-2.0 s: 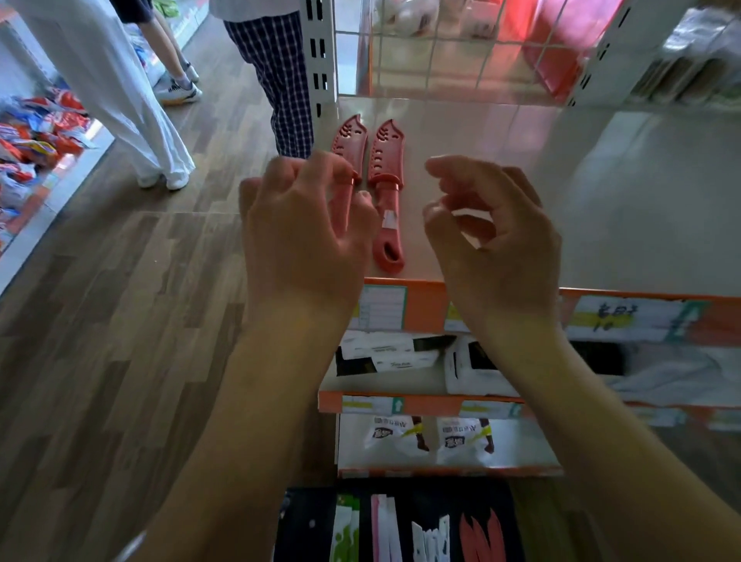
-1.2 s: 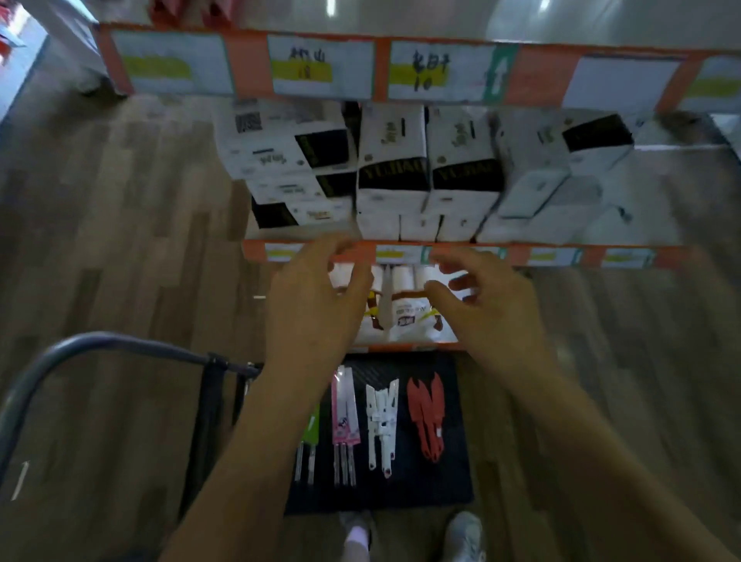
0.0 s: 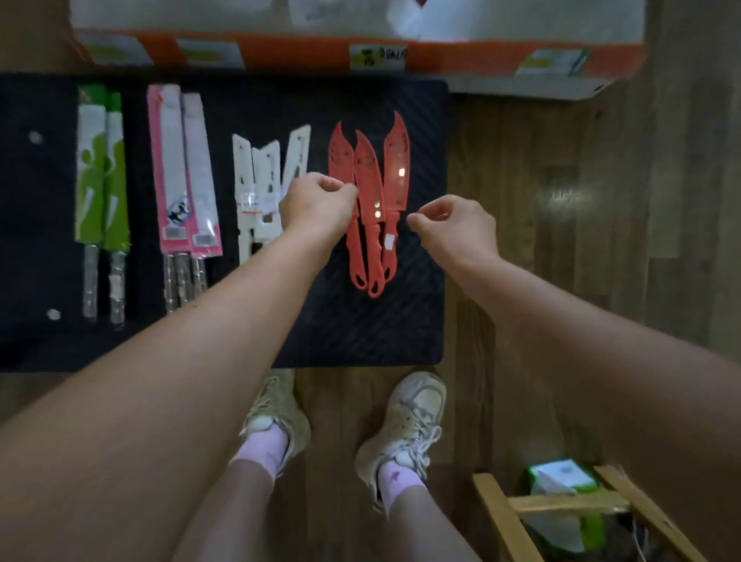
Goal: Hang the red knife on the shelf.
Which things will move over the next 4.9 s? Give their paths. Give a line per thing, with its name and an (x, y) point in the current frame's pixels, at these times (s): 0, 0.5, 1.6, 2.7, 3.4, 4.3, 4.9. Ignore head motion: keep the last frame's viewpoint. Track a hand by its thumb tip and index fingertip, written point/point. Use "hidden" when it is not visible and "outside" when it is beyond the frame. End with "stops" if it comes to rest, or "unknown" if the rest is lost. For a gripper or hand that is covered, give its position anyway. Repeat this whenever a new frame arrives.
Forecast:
red sheathed knife: (344, 180) (348, 199) hidden hidden hidden hidden hidden
left hand: (348, 183)/(351, 186) (364, 223)/(345, 220) unknown
right hand: (409, 208)/(413, 206) (385, 227)/(394, 229) unknown

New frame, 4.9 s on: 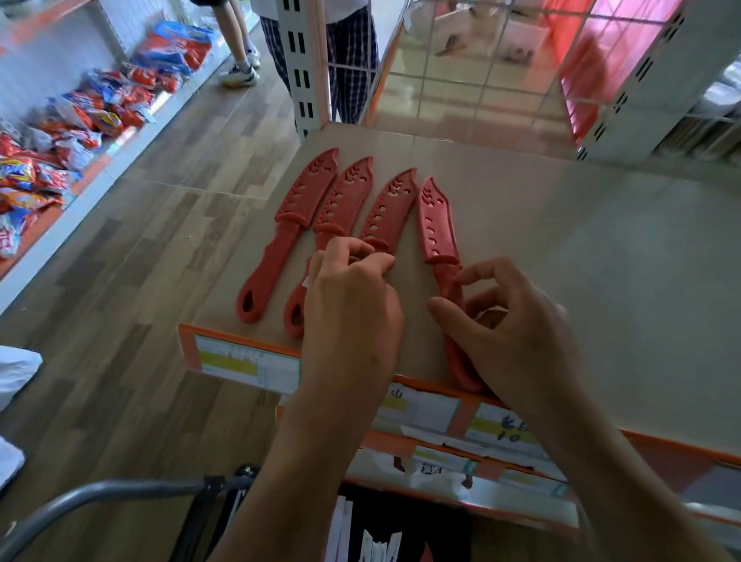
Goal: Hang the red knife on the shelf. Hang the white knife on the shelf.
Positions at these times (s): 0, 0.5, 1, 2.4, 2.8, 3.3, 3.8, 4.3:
red sheathed knife: (382, 235) (374, 229) (371, 226) (372, 277) stops
red sheathed knife: (445, 272) (433, 267) (413, 261) (415, 247) stops
left hand: (379, 266)/(386, 239) (391, 267)/(391, 236) (384, 264)/(386, 234) (389, 376)/(388, 317) outside outside outside outside
right hand: (421, 296)/(448, 280) (407, 319)/(421, 285) (397, 321)/(404, 294) (461, 426)/(449, 385) outside outside outside outside

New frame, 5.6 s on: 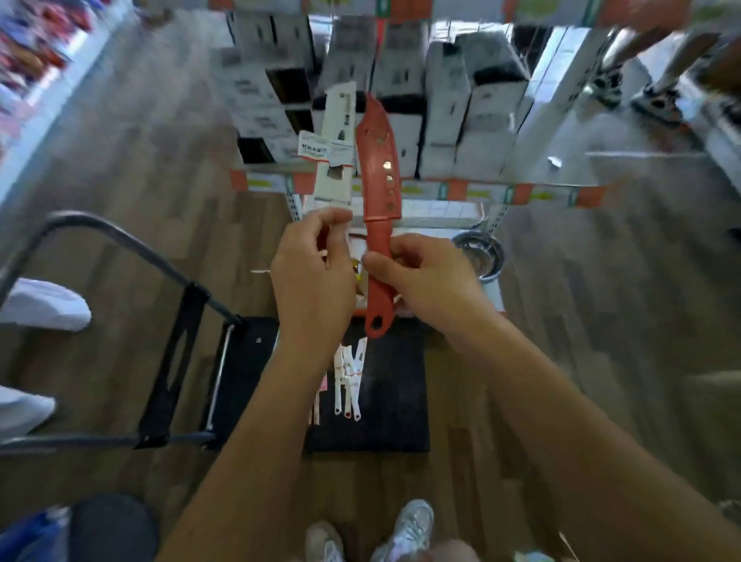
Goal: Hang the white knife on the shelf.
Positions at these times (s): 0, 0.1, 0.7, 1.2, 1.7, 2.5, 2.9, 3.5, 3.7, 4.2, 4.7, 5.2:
red sheathed knife: (379, 214) (390, 182) (382, 131) (302, 19) outside outside outside outside outside outside stops
white sheathed knife: (333, 191) (329, 150) (297, 116) outside outside outside outside outside outside outside outside outside
left hand: (338, 222)/(352, 210) (336, 184)/(350, 173) (311, 141)/(319, 122) outside outside outside outside outside outside outside outside outside
right hand: (357, 251)/(362, 267) (368, 220)/(373, 239) (358, 176)/(364, 191) (281, 34)/(300, 12) outside outside outside outside outside outside outside outside

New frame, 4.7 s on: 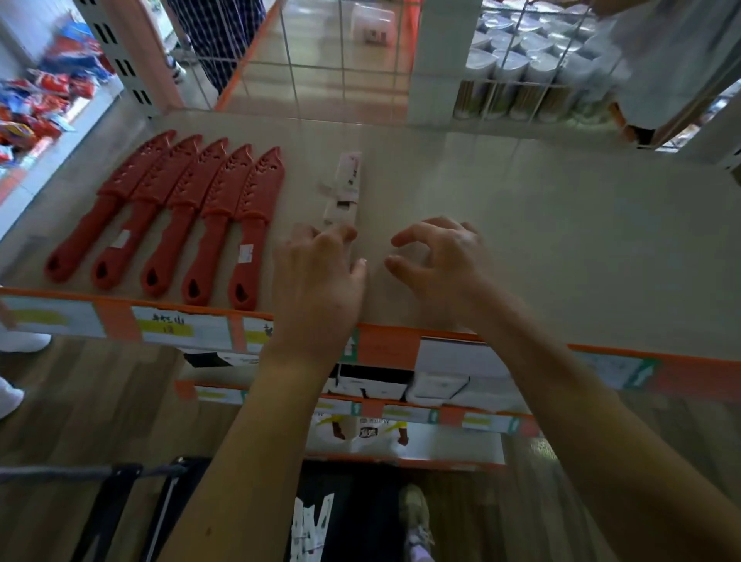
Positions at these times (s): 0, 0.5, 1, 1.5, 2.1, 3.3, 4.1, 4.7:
white sheathed knife: (343, 214) (319, 218) stops
white sheathed knife: (298, 560) (298, 560) (298, 560) (298, 560) (298, 560) (298, 560) (289, 550) outside
left hand: (363, 251)/(353, 218) (334, 247)/(330, 225) (323, 247)/(312, 213) (195, 414)/(198, 359) outside outside outside outside
right hand: (384, 252)/(388, 236) (372, 255)/(375, 235) (349, 264)/(354, 238) (259, 436)/(266, 405) outside outside outside outside

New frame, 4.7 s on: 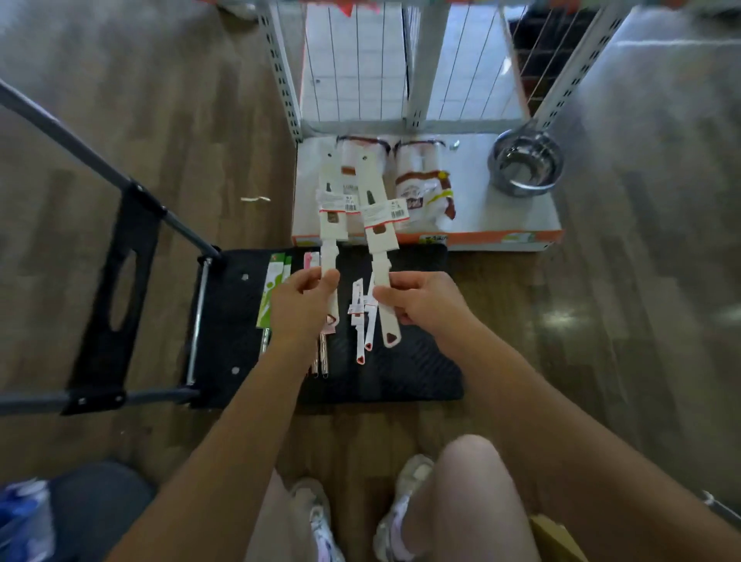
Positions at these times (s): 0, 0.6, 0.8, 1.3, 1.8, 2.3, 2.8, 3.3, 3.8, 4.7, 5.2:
white sheathed knife: (330, 235) hidden hidden hidden hidden outside outside outside outside outside outside
white sheathed knife: (381, 247) hidden hidden hidden hidden outside outside outside outside outside outside

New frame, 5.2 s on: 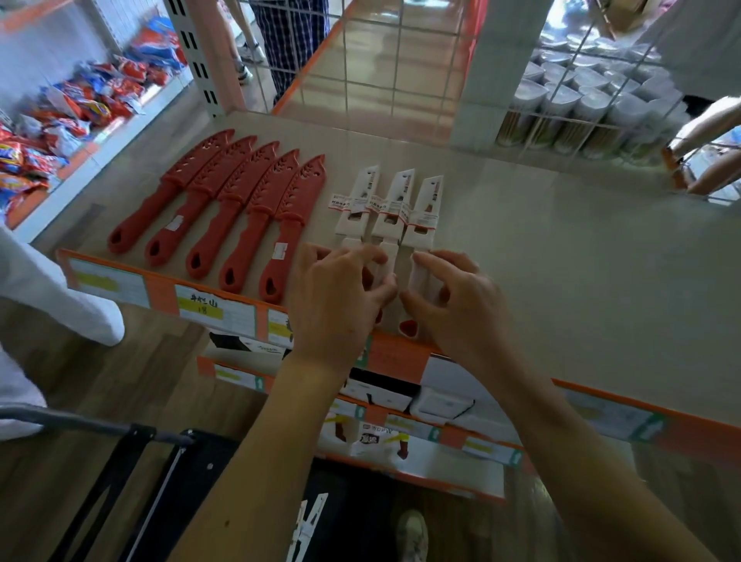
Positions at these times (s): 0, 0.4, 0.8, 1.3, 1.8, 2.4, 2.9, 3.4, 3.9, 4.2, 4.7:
left hand: (398, 265)/(384, 244) (396, 269)/(382, 249) (390, 264)/(379, 235) (279, 388)/(277, 339) outside outside outside outside outside/(280, 559) outside/(275, 560) outside
right hand: (400, 283)/(414, 238) (406, 286)/(418, 238) (407, 280)/(415, 248) (329, 397)/(344, 350) outside outside outside outside outside/(302, 561) outside/(304, 558) outside

